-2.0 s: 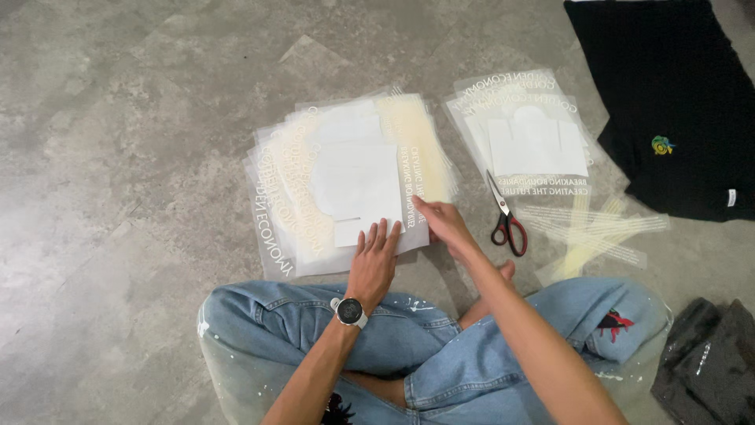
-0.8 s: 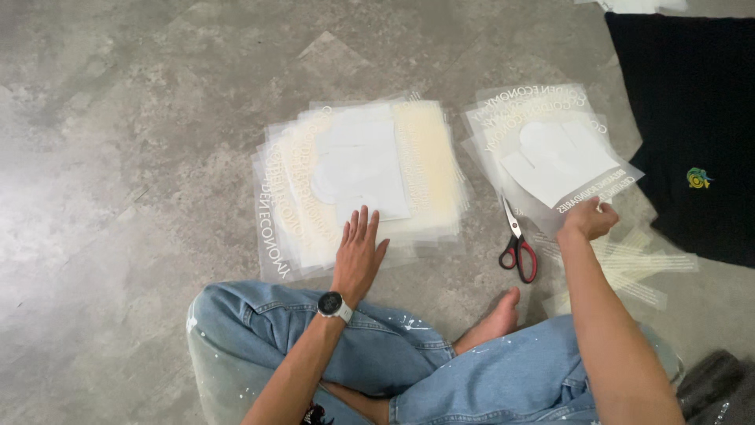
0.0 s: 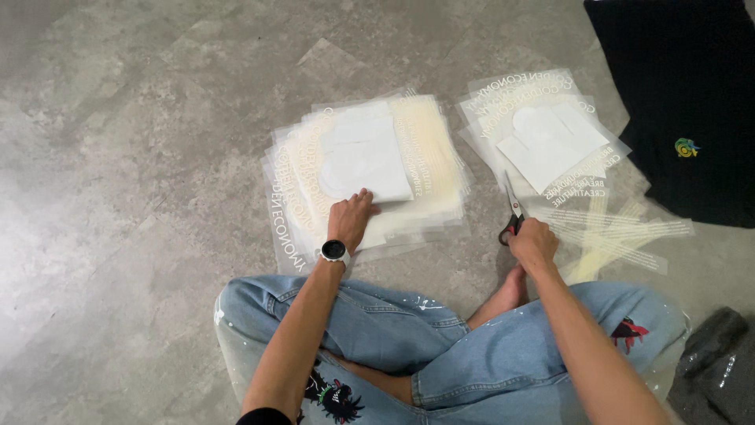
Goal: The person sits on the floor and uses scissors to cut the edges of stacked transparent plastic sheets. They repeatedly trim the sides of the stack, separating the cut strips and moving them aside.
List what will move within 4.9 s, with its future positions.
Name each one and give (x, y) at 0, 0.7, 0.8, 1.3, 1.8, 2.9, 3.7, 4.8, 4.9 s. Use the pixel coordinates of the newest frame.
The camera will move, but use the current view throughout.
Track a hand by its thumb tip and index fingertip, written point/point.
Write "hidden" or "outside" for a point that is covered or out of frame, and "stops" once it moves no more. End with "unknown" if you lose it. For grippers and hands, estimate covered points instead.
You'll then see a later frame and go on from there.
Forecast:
red and black scissors: (516, 213) (476, 203) (467, 191) (440, 205) (441, 200) (411, 256) (411, 257) (413, 240) (411, 239)
printed transparent sheet: (363, 159) (347, 176) (352, 179) (349, 189) (349, 188) (336, 185) stops
left hand: (380, 209)/(371, 195) (341, 208)/(335, 193) (345, 213)/(339, 200) (414, 246)/(416, 270) (386, 218)/(402, 229) (398, 222)/(395, 224) (400, 227)/(396, 226) stops
right hand: (509, 233)/(524, 234) (453, 217)/(462, 220) (443, 202)/(452, 205) (418, 215)/(431, 216) (417, 215)/(430, 215) (403, 263)/(410, 285) (402, 260)/(408, 282) (404, 240)/(408, 260) (403, 240)/(409, 261)

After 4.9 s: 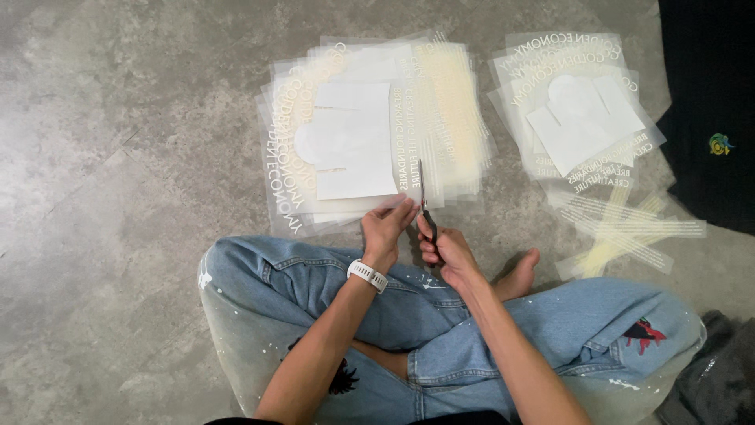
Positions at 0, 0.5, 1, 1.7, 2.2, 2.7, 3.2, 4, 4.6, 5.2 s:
red and black scissors: (426, 213) (428, 203) (428, 198) (429, 182) (430, 176) (432, 167) (436, 153) (444, 132) (461, 173) (464, 180)
printed transparent sheet: (349, 142) (351, 141) (352, 141) (354, 142) (356, 142) (358, 143) (362, 145) (370, 146) (365, 150) (371, 153)
left hand: (412, 200)/(406, 197) (413, 200)/(408, 198) (414, 199)/(409, 198) (415, 201)/(412, 205) (417, 199)/(414, 208) (418, 204)/(414, 209) (421, 206)/(417, 205) (429, 210)/(420, 205) (422, 209)/(415, 206) (416, 211)/(416, 213)
right hand: (415, 212)/(418, 235) (417, 198)/(419, 221) (413, 197)/(418, 216) (418, 178)/(428, 201) (417, 173)/(428, 194) (415, 166)/(429, 186) (422, 152)/(433, 175) (428, 128)/(439, 150) (445, 189)/(471, 184) (470, 193)/(478, 191)

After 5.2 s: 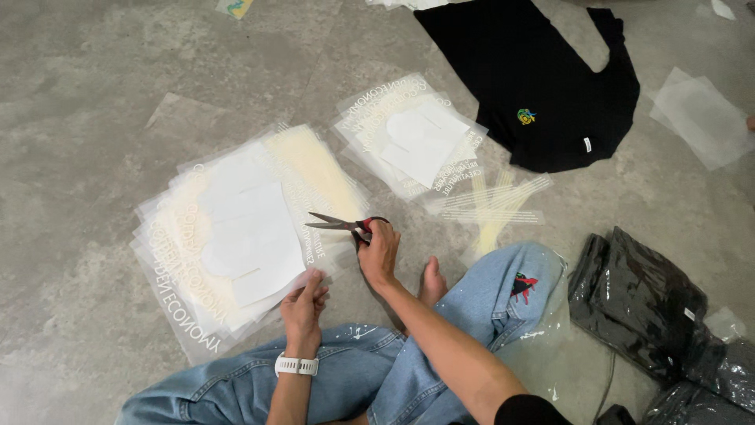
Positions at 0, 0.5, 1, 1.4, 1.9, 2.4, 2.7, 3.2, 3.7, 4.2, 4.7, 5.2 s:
red and black scissors: (352, 227) (375, 202) (488, 222) (506, 228) (468, 216) (472, 228) stops
printed transparent sheet: (252, 243) (255, 242) (255, 243) (253, 243) (252, 244) (249, 246) (293, 228) (404, 138) (412, 143) stops
thin plastic strip: (342, 240) (353, 232) (461, 210) (470, 207) (465, 207) hidden hidden hidden hidden hidden hidden hidden
left hand: (318, 273)/(321, 274) (317, 271)/(319, 273) (315, 273)/(315, 273) (315, 273)/(315, 273) (309, 271)/(314, 272) (304, 266)/(309, 265) (333, 262)/(339, 262) (296, 259)/(271, 233) (296, 277)/(265, 242) (295, 276)/(265, 242) (306, 280)/(292, 249) (305, 279)/(303, 278)
right hand: (360, 235)/(364, 231) (366, 217)/(375, 214) (462, 223)/(468, 235) (481, 233)/(505, 241) (455, 233)/(469, 228) (436, 231)/(453, 223) (331, 199)/(336, 206) (433, 163)/(431, 160) (442, 168)/(469, 169) (441, 168)/(456, 169) (356, 218)/(362, 208) (363, 233)/(375, 226)

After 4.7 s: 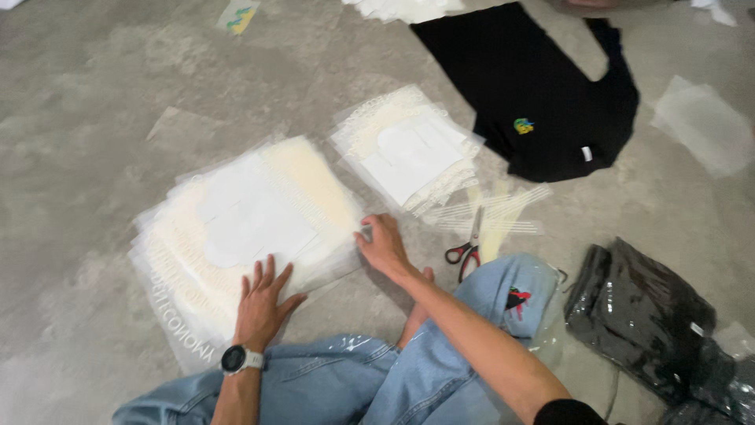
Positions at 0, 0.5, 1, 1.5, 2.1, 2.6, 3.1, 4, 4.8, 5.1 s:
printed transparent sheet: (256, 220) (256, 232) (254, 222) (254, 224) (265, 229) (265, 231) (265, 228) (257, 232) (253, 238) (253, 239)
left hand: (305, 296)/(291, 265) (304, 295)/(302, 294) (292, 277)/(271, 257) (331, 293)/(339, 293) (271, 276)/(285, 280) (275, 276)/(285, 279) (278, 285)/(289, 277) (276, 290)/(285, 282) (271, 295)/(280, 286) (271, 296)/(280, 286)
right hand: (356, 234)/(362, 223) (363, 249)/(375, 241) (325, 242)/(350, 211) (342, 228)/(342, 234) (348, 252)/(345, 263) (351, 255)/(347, 264) (353, 251)/(349, 262) (344, 244)/(345, 257) (340, 247)/(343, 242) (341, 247)/(343, 242)

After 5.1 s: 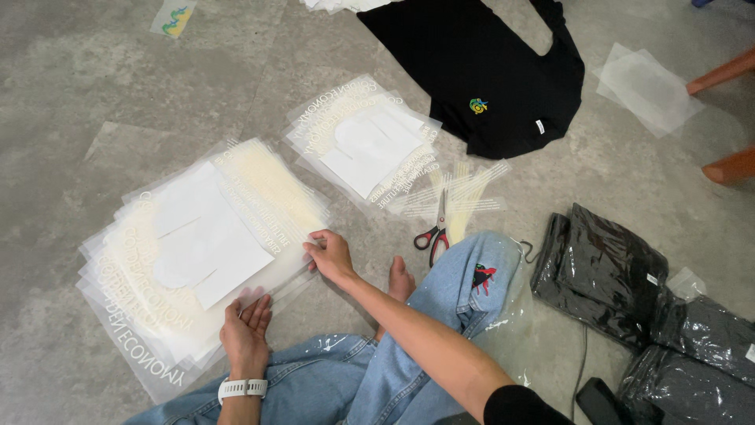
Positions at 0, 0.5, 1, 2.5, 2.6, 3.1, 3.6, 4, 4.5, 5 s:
red and black scissors: (436, 229) (436, 229) (436, 229) (410, 211) (353, 232) (301, 322) (285, 302) (285, 305) stops
printed transparent sheet: (211, 247) (211, 246) (209, 247) (210, 243) (208, 242) (190, 249) stops
left hand: (239, 302)/(248, 291) (239, 302)/(247, 292) (239, 300)/(249, 290) (256, 279)/(265, 280) (261, 275)/(266, 277) (247, 282)/(235, 290) (257, 285)/(235, 290) (257, 286)/(234, 289) (256, 284)/(232, 289) (252, 282)/(239, 289)
right hand: (305, 244)/(308, 238) (305, 243)/(309, 239) (352, 211)/(352, 211) (397, 216)/(409, 220) (349, 244)/(357, 248) (302, 318)/(314, 342) (285, 304)/(302, 320) (285, 305)/(301, 324) (287, 306)/(301, 325) (284, 308)/(296, 331)

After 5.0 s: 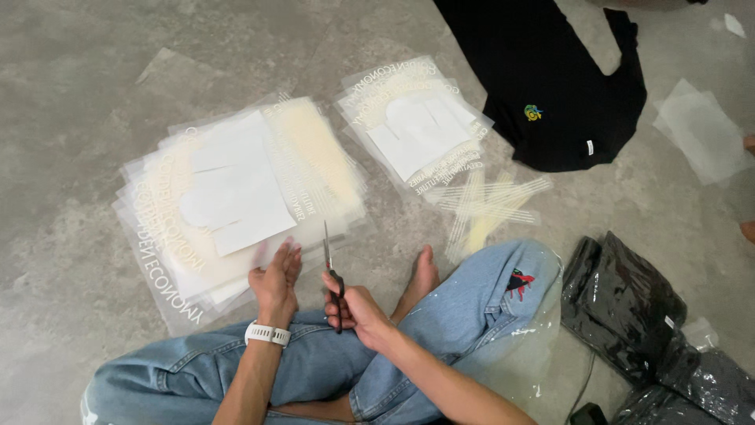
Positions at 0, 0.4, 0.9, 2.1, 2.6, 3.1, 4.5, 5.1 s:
red and black scissors: (332, 274) (336, 266) (328, 267) (324, 258) (325, 255) (330, 243) (320, 243) (316, 230)
left hand: (287, 241)/(271, 245) (292, 240)/(278, 250) (298, 242)/(268, 241) (302, 245)/(279, 245) (301, 246)/(278, 247) (301, 247)/(286, 255) (300, 249)/(285, 255) (299, 250)/(272, 247)
right hand: (318, 273)/(324, 298) (321, 266)/(327, 289) (321, 271)/(329, 289) (316, 258)/(324, 278) (317, 262)/(324, 274) (315, 249)/(322, 265) (313, 245)/(324, 262) (312, 231)/(322, 249)

